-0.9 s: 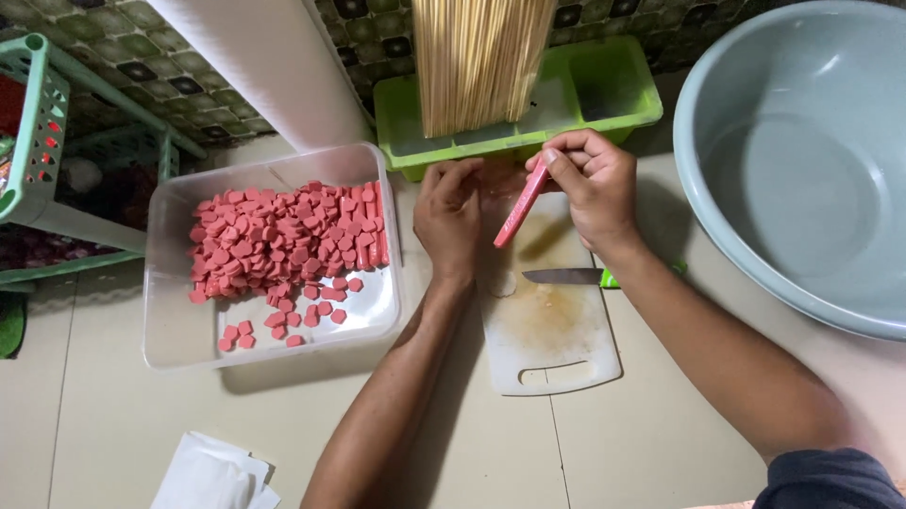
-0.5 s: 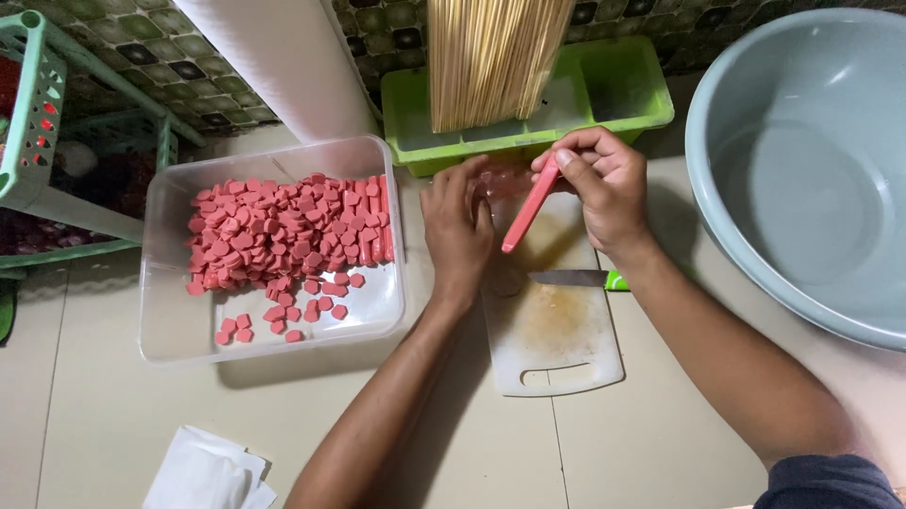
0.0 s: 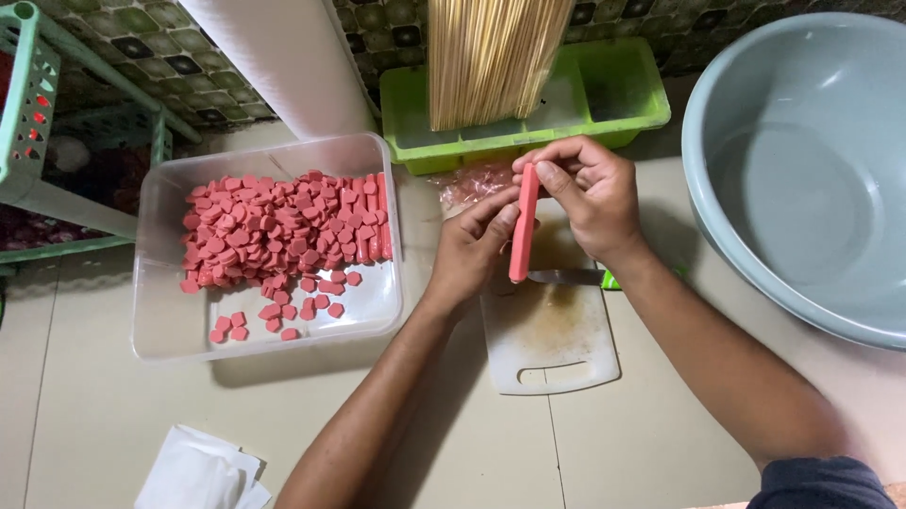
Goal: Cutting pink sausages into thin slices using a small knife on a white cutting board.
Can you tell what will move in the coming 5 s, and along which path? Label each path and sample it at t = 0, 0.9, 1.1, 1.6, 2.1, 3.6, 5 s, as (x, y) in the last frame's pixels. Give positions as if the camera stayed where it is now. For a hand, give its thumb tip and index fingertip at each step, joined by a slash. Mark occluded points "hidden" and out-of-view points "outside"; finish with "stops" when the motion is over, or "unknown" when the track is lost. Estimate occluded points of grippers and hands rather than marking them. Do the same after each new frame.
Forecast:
pink sausage stick: (524, 222) (494, 215) (483, 217) (471, 226) (476, 231) (470, 239) (546, 240)
clear plastic sausage casing strip: hidden (524, 200) (530, 204) (565, 171) (493, 185) hidden hidden
left hand: (515, 203)/(525, 178) (472, 212)/(485, 197) (462, 215)/(474, 202) (457, 223)/(464, 226) (457, 227)/(467, 214) (457, 229)/(483, 212) (539, 247)/(552, 230)
right hand: (537, 160)/(535, 155) (549, 166)/(541, 164) (558, 162)/(552, 162) (611, 134)/(612, 130) (520, 158)/(515, 158) (554, 231)/(544, 205) (585, 282)/(573, 234)

